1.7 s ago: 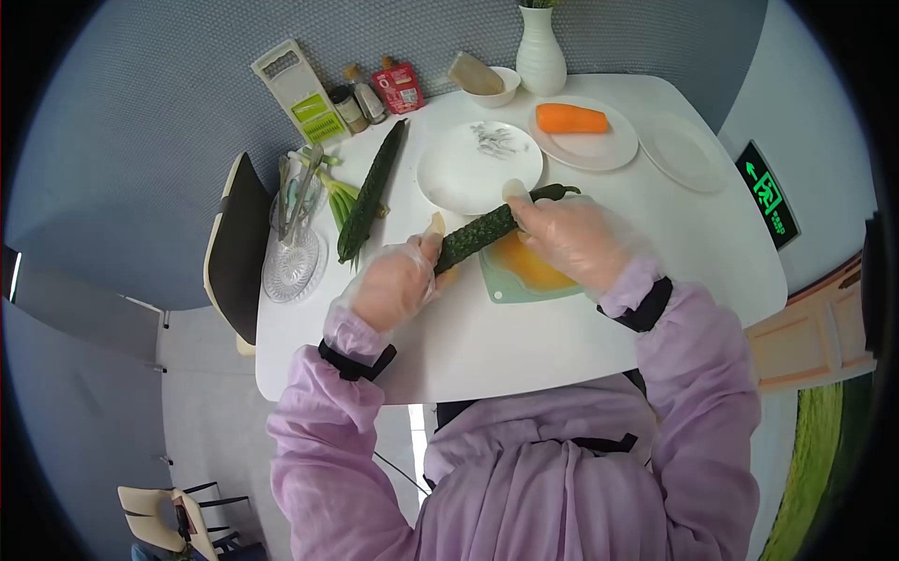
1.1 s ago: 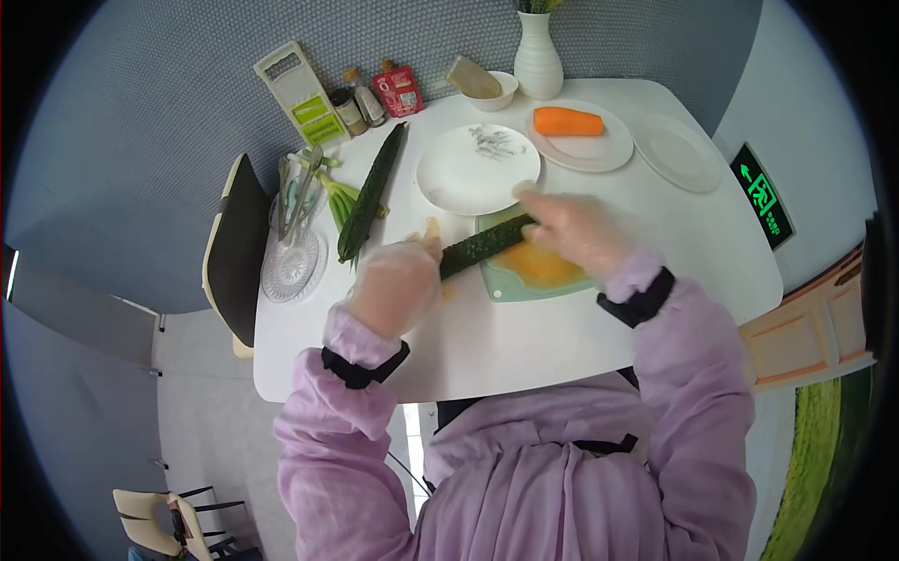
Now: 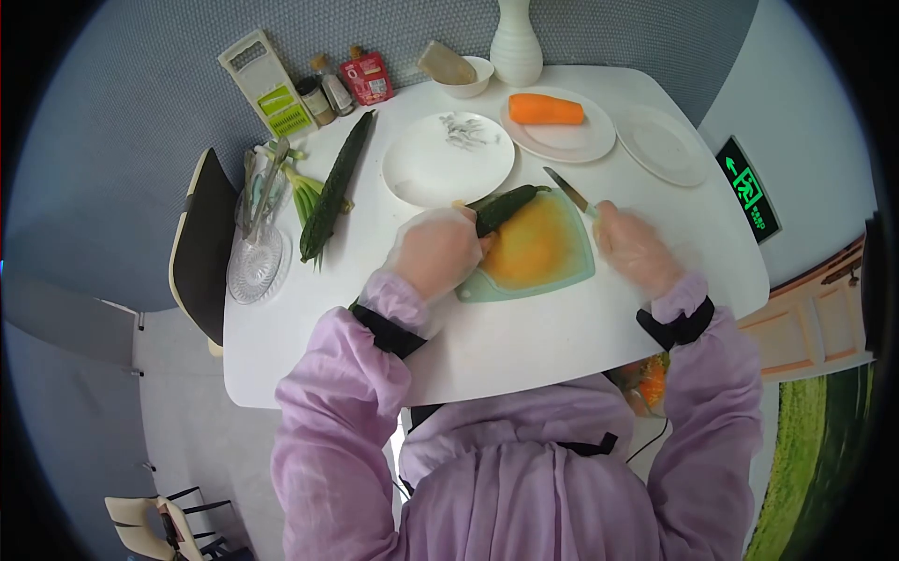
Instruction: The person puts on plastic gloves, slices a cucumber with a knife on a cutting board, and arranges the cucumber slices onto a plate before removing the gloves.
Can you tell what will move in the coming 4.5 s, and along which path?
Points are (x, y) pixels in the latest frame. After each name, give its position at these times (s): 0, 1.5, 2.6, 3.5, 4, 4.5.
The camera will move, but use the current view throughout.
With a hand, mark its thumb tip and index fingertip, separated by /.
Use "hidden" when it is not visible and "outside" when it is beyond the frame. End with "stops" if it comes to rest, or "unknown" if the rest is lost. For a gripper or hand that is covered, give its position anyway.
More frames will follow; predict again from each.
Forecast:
knife with pale green handle: (587, 208) (564, 216) (569, 228) (589, 218) (592, 223) (595, 227)
small cucumber stem tip: (544, 188) (550, 192) (549, 192) (549, 192) (576, 146) (596, 108)
right hand: (604, 233)/(610, 228) (572, 235)/(576, 232) (583, 250)/(581, 244) (598, 218)/(609, 215) (550, 186)/(550, 184) (607, 110)/(606, 106)

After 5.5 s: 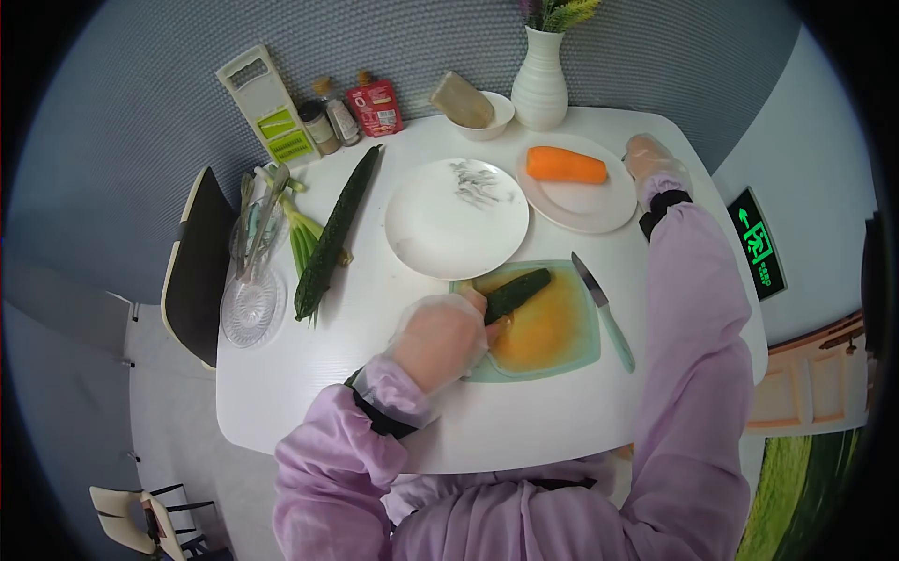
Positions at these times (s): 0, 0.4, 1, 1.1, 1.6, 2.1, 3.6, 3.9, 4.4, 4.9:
bumpy green cucumber: (499, 300) (499, 301) (499, 303) (500, 305) (503, 306) (506, 308) (533, 288) stops
knife with pale green handle: (603, 307) (603, 307) (603, 307) (603, 307) (607, 301) (579, 303) (570, 280) (574, 282) (571, 295) (571, 298)
left hand: (499, 327)/(466, 316) (497, 330)/(468, 318) (491, 331)/(465, 321) (493, 332)/(468, 318) (494, 331)/(475, 308) (491, 332)/(482, 299) (517, 311)/(521, 272) (522, 314)/(521, 276) (518, 307)/(513, 274) (519, 306)/(514, 274)
right hand: (633, 153)/(639, 152) (633, 148)/(638, 147) (627, 198)/(635, 198) (619, 259)/(634, 258) (607, 328)/(621, 328) (580, 332)/(587, 327) (575, 296)/(586, 299) (578, 299)/(588, 306) (575, 320)/(582, 318) (574, 319)/(583, 321)

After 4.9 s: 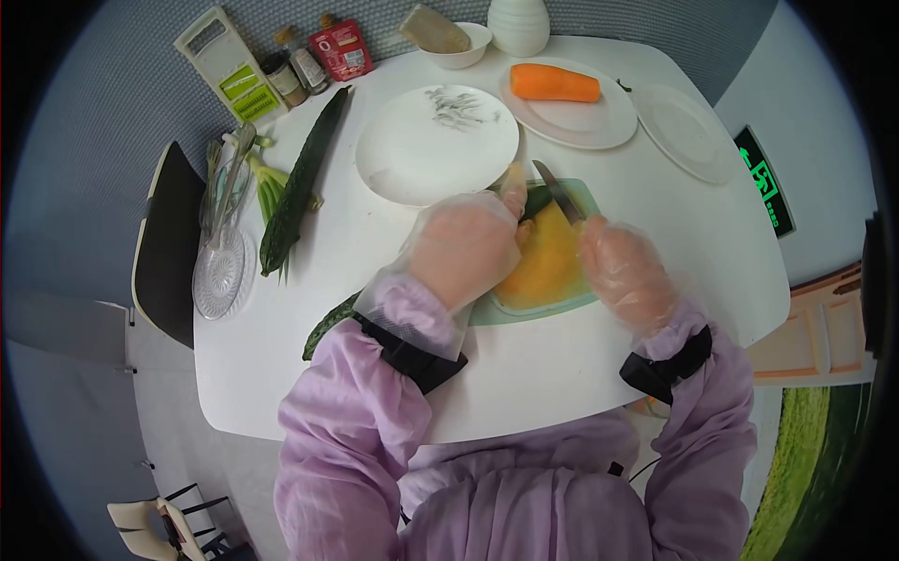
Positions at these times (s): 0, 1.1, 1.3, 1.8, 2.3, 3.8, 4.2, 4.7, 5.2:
right hand: (585, 242)/(595, 244) (584, 242)/(594, 245) (581, 248)/(588, 248) (582, 274)/(574, 240) (586, 272)/(581, 259) (581, 262)/(583, 258) (582, 273)/(580, 264) (589, 278)/(589, 268) (588, 262)/(591, 260)

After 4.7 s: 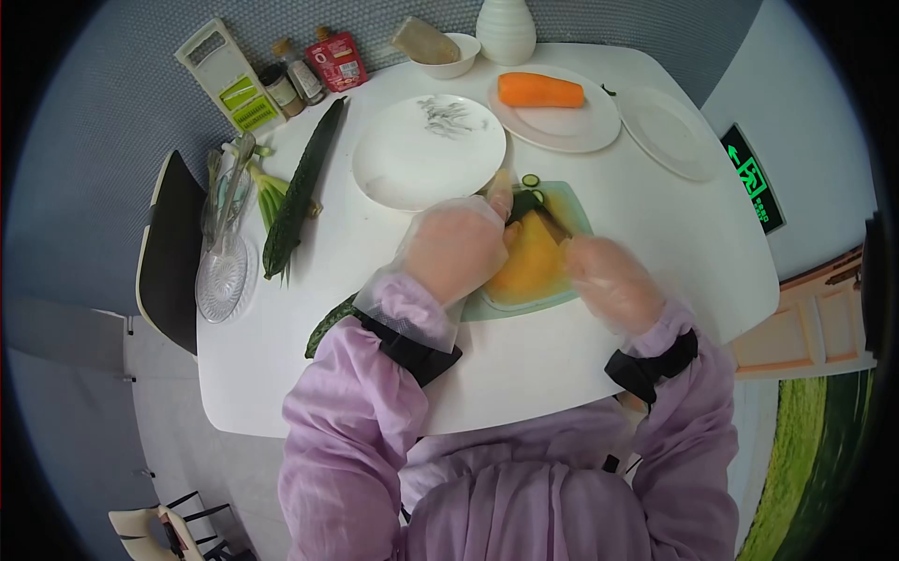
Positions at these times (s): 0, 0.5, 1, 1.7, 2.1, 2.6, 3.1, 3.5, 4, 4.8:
bumpy green cucumber: (518, 205) (518, 207) (519, 205) (519, 207) (516, 209) (505, 221) (505, 221) (505, 221) (505, 221) (505, 230)
round cucumber slice: (530, 180) (530, 180) (530, 180) (530, 180) (530, 180) (540, 179) (538, 177) (540, 180) (541, 185) (544, 192)
round cucumber slice: (538, 196) (540, 183) (535, 182) (545, 193) (545, 193) (545, 193) (545, 193) (545, 193) (551, 192) (557, 202)
left hand: (508, 233)/(491, 205) (507, 234)/(489, 210) (506, 232)/(491, 210) (509, 233)/(493, 205) (511, 233)/(491, 201) (531, 215)/(527, 190) (524, 165)/(521, 160) (532, 175)/(532, 174) (542, 195)/(551, 176) (490, 259)/(471, 223)
right hand: (574, 273)/(574, 265) (573, 258)/(575, 257) (564, 259)/(569, 254) (573, 281)/(562, 263) (569, 274)/(571, 271) (575, 268)/(574, 264) (583, 271)/(583, 272) (580, 270)/(578, 271) (581, 270)/(580, 269) (583, 257)/(581, 261)

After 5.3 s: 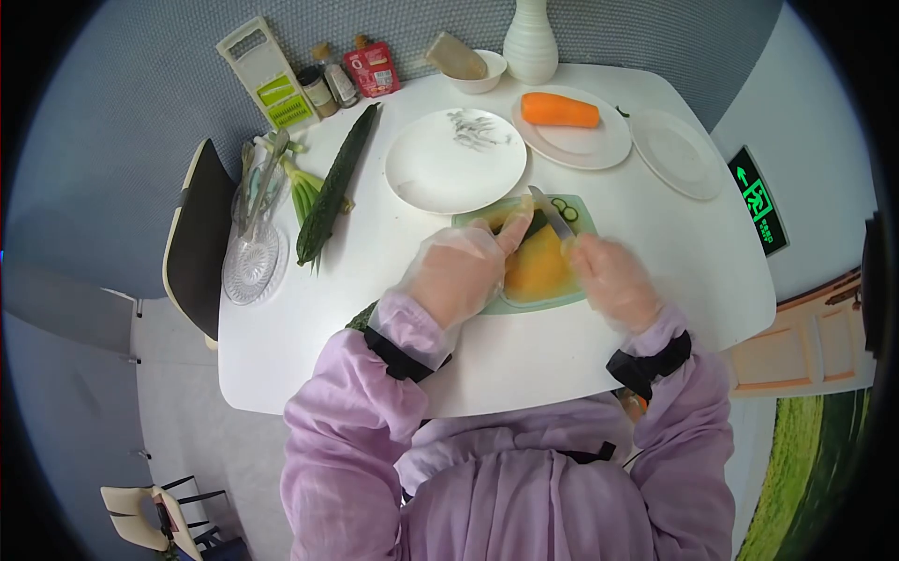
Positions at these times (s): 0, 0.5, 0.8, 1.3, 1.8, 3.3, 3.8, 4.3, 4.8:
bumpy green cucumber: (506, 233) (520, 223) stops
left hand: (498, 261)/(509, 209) (497, 252)/(503, 205) (506, 244)/(499, 204) stops
right hand: (575, 254)/(577, 255) (570, 257)/(578, 258) (572, 256)/(580, 256) (567, 260)/(576, 259) (566, 269)/(574, 267) (567, 276)/(569, 272) (567, 262)/(574, 264) (560, 267)/(568, 265) (562, 275)/(563, 271)

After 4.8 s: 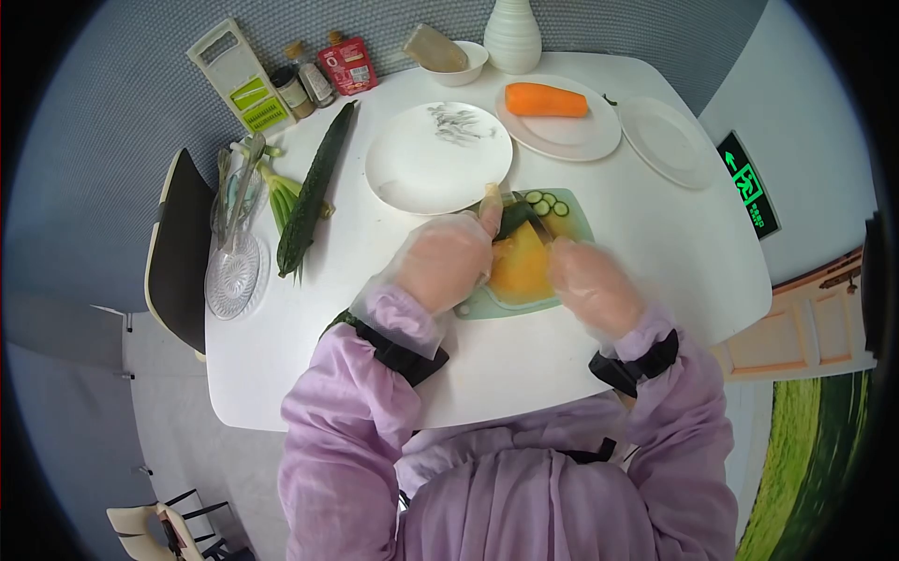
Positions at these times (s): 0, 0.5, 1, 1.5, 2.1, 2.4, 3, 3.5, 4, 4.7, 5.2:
knife with pale green handle: (546, 240) (539, 240) (562, 228) (549, 222) (554, 228) (551, 227) (545, 229) (543, 233) (543, 238) (556, 222) (557, 195)
left hand: (496, 248)/(486, 199) (498, 247)/(488, 198) (497, 246)/(486, 199) (497, 247)/(485, 202) (494, 249)/(484, 196) (496, 247)/(483, 195) (495, 249)/(482, 203) (497, 245)/(481, 210) (493, 247)/(480, 205) (493, 247)/(479, 207) (498, 242)/(474, 220)
right hand: (555, 274)/(556, 270) (550, 273)/(551, 269) (571, 251)/(572, 250) (558, 244)/(563, 246) (561, 248)/(567, 251) (561, 251)/(565, 250) (554, 255)/(560, 255) (548, 260)/(556, 258) (554, 279)/(551, 267) (566, 244)/(569, 245) (558, 214)/(570, 222)

